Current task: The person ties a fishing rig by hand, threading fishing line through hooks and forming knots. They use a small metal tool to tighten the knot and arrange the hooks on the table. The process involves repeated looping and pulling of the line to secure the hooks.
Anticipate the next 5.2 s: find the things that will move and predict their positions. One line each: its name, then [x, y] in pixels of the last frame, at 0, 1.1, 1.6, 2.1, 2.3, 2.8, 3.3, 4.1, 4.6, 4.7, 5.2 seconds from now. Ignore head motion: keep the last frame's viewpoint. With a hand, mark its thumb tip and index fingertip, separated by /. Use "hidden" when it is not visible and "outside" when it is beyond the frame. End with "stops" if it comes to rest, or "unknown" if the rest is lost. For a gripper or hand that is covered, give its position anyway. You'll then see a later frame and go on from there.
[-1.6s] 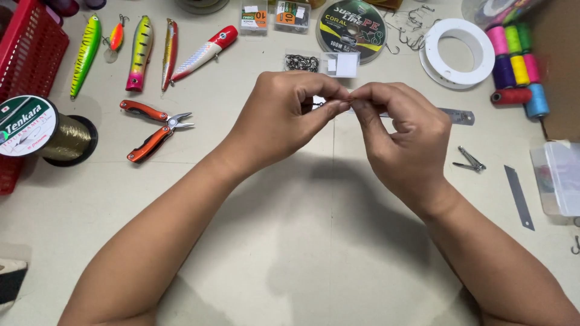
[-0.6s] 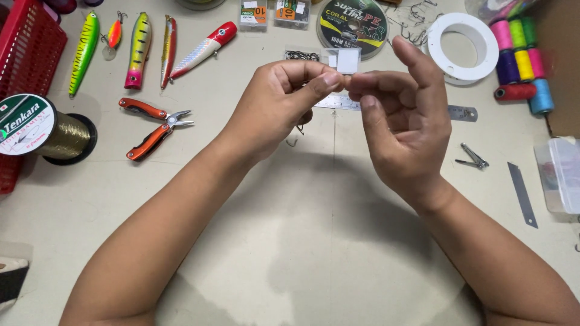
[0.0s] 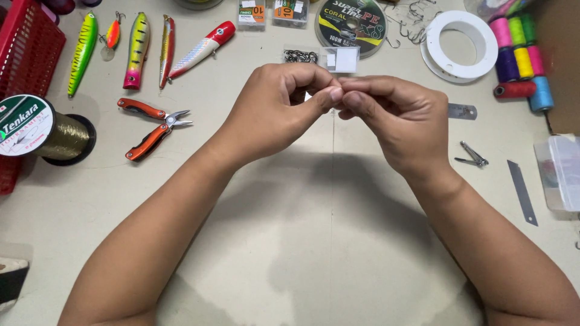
fishing line rig with hooks: [339, 98] [347, 99] [351, 97] [324, 131] [318, 128] [317, 133] [352, 100] [317, 137] [316, 128] [317, 127] [343, 94]
left hand: [342, 91]/[337, 107] [340, 104]/[332, 106] [339, 100]/[337, 104] [346, 119]/[348, 126] [338, 104]/[337, 114] [351, 117]/[338, 123] [340, 96]/[339, 102] [341, 114]/[339, 125] [341, 101]/[339, 109] [344, 101]/[337, 108] [335, 95]/[330, 105]
right hand: [350, 98]/[344, 85] [354, 88]/[349, 87] [356, 88]/[349, 96] [355, 95]/[343, 82] [356, 110]/[349, 87] [353, 96]/[353, 93] [360, 87]/[357, 86] [363, 112]/[359, 95] [353, 108]/[351, 104] [355, 100]/[355, 100] [369, 83]/[366, 81]

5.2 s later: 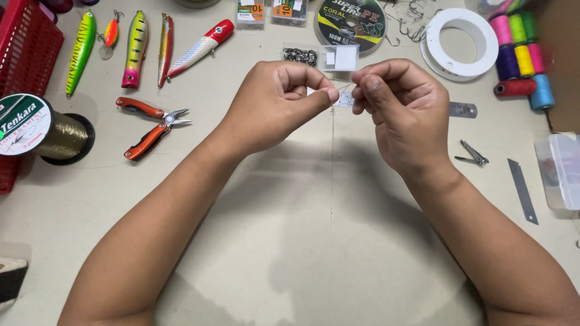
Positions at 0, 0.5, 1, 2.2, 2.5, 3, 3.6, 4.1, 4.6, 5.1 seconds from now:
fishing line rig with hooks: [343, 91] [347, 99] [336, 100] [334, 85] [333, 90] [338, 87] [343, 90] [337, 101] [327, 147] [317, 135]
left hand: [334, 92]/[329, 102] [340, 100]/[329, 112] [331, 99]/[325, 109] [318, 85]/[307, 99] [319, 88]/[308, 102] [320, 86]/[308, 101] [323, 90]/[287, 114] [314, 101]/[281, 118] [307, 150]/[310, 144] [298, 127]/[302, 129]
right hand: [368, 79]/[365, 77] [372, 84]/[377, 64] [338, 101]/[340, 100] [360, 89]/[357, 92] [346, 96]/[350, 81] [366, 85]/[363, 93] [371, 81]/[373, 87] [367, 83]/[365, 67] [362, 115]/[352, 99] [359, 126]/[349, 113]

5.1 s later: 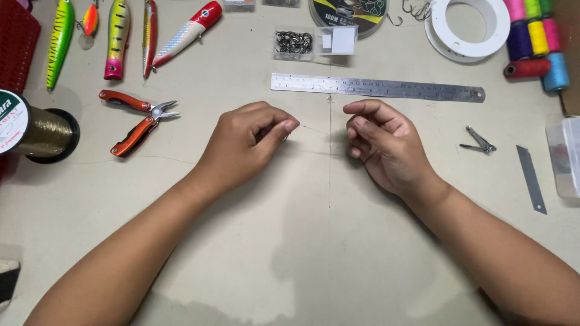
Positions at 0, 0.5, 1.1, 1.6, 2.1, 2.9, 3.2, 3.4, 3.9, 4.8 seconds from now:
fishing line rig with hooks: [313, 132] [290, 153] [296, 145] [298, 150] [271, 150] [276, 151] [281, 157] [279, 155] [284, 132] [277, 124]
left hand: [292, 124]/[296, 126] [285, 123]/[291, 114] [305, 159]/[301, 158] [297, 138]/[300, 133] [233, 178]/[230, 152] [264, 155]/[262, 148] [265, 145]/[263, 147] [255, 135]/[256, 138] [254, 119]/[208, 138] [242, 118]/[203, 136]

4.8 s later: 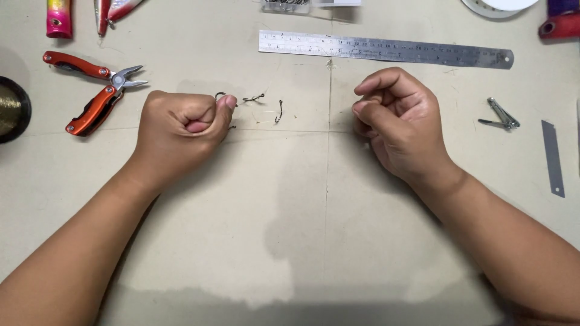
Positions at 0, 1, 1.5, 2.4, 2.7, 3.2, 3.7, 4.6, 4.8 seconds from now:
fishing line rig with hooks: [270, 110] [291, 116] [293, 119] [294, 125] [298, 130] [282, 131] [304, 131] [365, 136] [377, 135]
left hand: [227, 101]/[178, 128] [432, 284]/[444, 277] outside [241, 157]/[245, 126] [261, 135]/[265, 130] [276, 66]/[264, 92] [250, 49]/[243, 83] [200, 50]/[202, 64] [202, 43]/[200, 61]
right hand: [359, 104]/[363, 94] [370, 98]/[368, 73] [371, 103]/[370, 78] [371, 99]/[372, 83] [374, 100]/[374, 82] [357, 106]/[350, 93] [393, 95]/[388, 84] [405, 90]/[402, 89] [434, 74]/[435, 72]

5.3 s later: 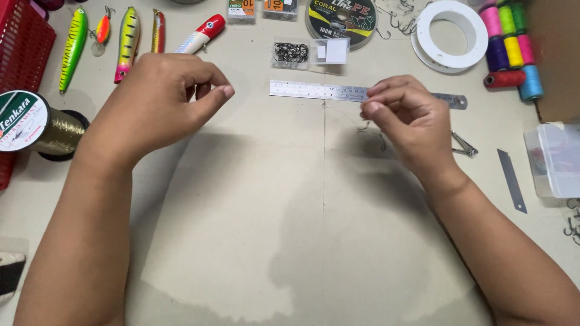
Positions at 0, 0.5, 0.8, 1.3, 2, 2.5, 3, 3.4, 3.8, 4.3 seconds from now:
fishing line rig with hooks: [370, 129] [346, 145] [328, 134] [342, 136] [325, 101] [325, 136] [328, 144] [320, 142] [328, 133] [329, 126]
left hand: [223, 92]/[226, 97] [308, 146]/[295, 112] [318, 124]/[322, 124] [315, 119]/[321, 121] [284, 91]/[287, 100] [323, 125]/[329, 126] [323, 134]/[329, 144] [322, 125]/[327, 134] [321, 126]/[328, 119] [317, 122]/[323, 121]
right hand: [367, 106]/[368, 105] [340, 127]/[337, 125] [334, 137]/[332, 133] [348, 125]/[343, 125] [363, 104]/[362, 101] [330, 136]/[329, 134] [339, 126]/[334, 124] [326, 133]/[326, 129] [330, 130]/[330, 137] [335, 130]/[336, 120]

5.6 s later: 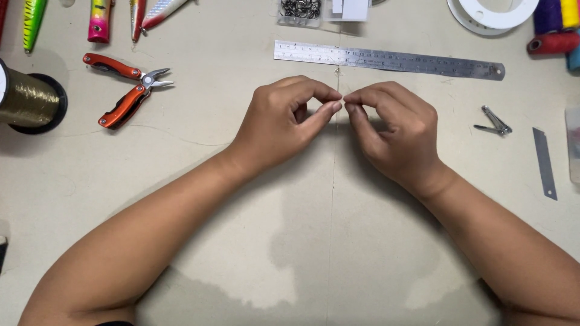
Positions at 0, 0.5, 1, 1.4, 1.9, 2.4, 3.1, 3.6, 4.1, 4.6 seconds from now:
fishing line rig with hooks: [343, 101] [344, 104] [346, 111] [341, 115] [341, 113] [343, 111] [344, 118] [341, 114] [340, 116] [338, 122]
left hand: [333, 104]/[338, 96] [336, 109]/[341, 100] [334, 109]/[341, 108] [329, 110]/[338, 111] [328, 111]/[336, 108] [333, 109]/[342, 107] [326, 111]/[333, 108] [332, 113]/[338, 111] [332, 117]/[334, 114] [329, 123]/[327, 121]
right hand: [350, 100]/[347, 98] [350, 100]/[345, 101] [354, 99]/[349, 99] [349, 105]/[344, 107] [346, 105]/[346, 106] [351, 106]/[344, 110] [352, 106]/[344, 108] [347, 107]/[346, 105] [345, 110]/[343, 112] [347, 116]/[342, 118]

